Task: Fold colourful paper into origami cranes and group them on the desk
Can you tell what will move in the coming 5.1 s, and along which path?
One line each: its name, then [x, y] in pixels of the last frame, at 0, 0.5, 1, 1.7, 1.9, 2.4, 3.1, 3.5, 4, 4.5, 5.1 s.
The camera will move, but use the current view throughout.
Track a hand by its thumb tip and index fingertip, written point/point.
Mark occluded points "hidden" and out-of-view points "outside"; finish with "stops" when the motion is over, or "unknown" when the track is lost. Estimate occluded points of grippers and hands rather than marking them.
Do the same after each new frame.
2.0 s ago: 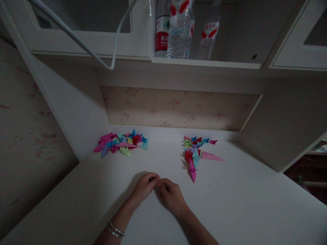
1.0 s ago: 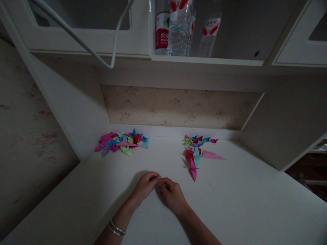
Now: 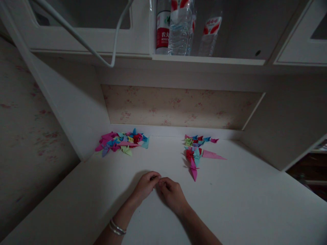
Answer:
pink folded paper triangle: [127, 144] [127, 144] [127, 144] [127, 144] [127, 144] [127, 144] [127, 144] [127, 144] [144, 155] [162, 169] [163, 174]
left hand: [160, 177]/[161, 179] [161, 177]/[162, 179] [161, 177]/[162, 179] [161, 177]/[162, 179] [160, 177]/[161, 179] [160, 176]/[161, 179] [156, 174]/[158, 176] [156, 174]/[158, 177] [144, 162]/[146, 162] [154, 170]/[155, 170] [154, 170]/[157, 171]
right hand: [161, 182]/[157, 185] [161, 182]/[157, 185] [161, 182]/[157, 184] [161, 183]/[157, 184] [161, 183]/[157, 185] [160, 181]/[157, 184] [139, 157]/[137, 152] [136, 151]/[137, 147] [162, 164]/[156, 157] [176, 178]/[175, 177] [177, 172]/[176, 173]

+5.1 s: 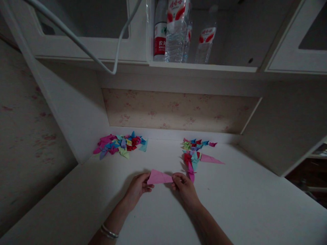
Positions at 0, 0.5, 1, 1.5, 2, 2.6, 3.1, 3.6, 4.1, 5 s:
pink folded paper triangle: [159, 178] [159, 178] [158, 179] [157, 180] [157, 180] [157, 181] [158, 181] [158, 182] [158, 183] [175, 146]
left hand: [151, 174]/[154, 175] [150, 171]/[155, 174] [151, 173]/[155, 177] [150, 170]/[156, 177] [150, 171]/[156, 178] [151, 172]/[156, 179] [153, 173]/[156, 180] [153, 174]/[156, 180] [153, 176]/[155, 181] [167, 147]/[166, 150]

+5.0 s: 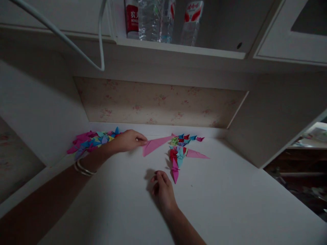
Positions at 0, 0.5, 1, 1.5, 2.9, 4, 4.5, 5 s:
pink folded paper triangle: [156, 144] [203, 153] [200, 155] stops
left hand: [147, 145]/[146, 148] [194, 147]/[196, 148] [195, 149]/[197, 148] [192, 142]/[194, 144] [139, 186]/[140, 190] [133, 181]/[135, 184] [123, 192]/[124, 202] [122, 193]/[129, 205]
right hand: [158, 172]/[155, 175] [151, 177]/[145, 182] unknown

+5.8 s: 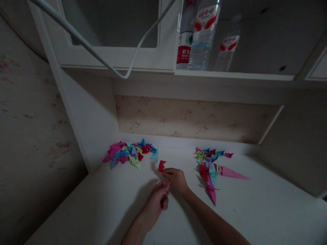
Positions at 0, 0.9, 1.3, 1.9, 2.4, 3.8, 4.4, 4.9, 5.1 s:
small red origami piece: [162, 166] [190, 208] [190, 204] [189, 203] [188, 201] stops
left hand: [169, 185]/[169, 186] [180, 199]/[179, 201] [179, 198]/[178, 199] [178, 197]/[176, 199] stops
right hand: [164, 172]/[162, 176] [192, 207]/[186, 211] [192, 201]/[190, 202] [191, 199]/[190, 194] [188, 201]/[184, 202] [188, 201]/[184, 204] [188, 201]/[186, 206] [189, 201]/[186, 208] [191, 200]/[188, 207]

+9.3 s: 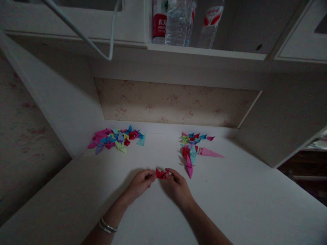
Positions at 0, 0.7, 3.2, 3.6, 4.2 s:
small red origami piece: [162, 174] [161, 175] hidden [203, 140] [203, 140]

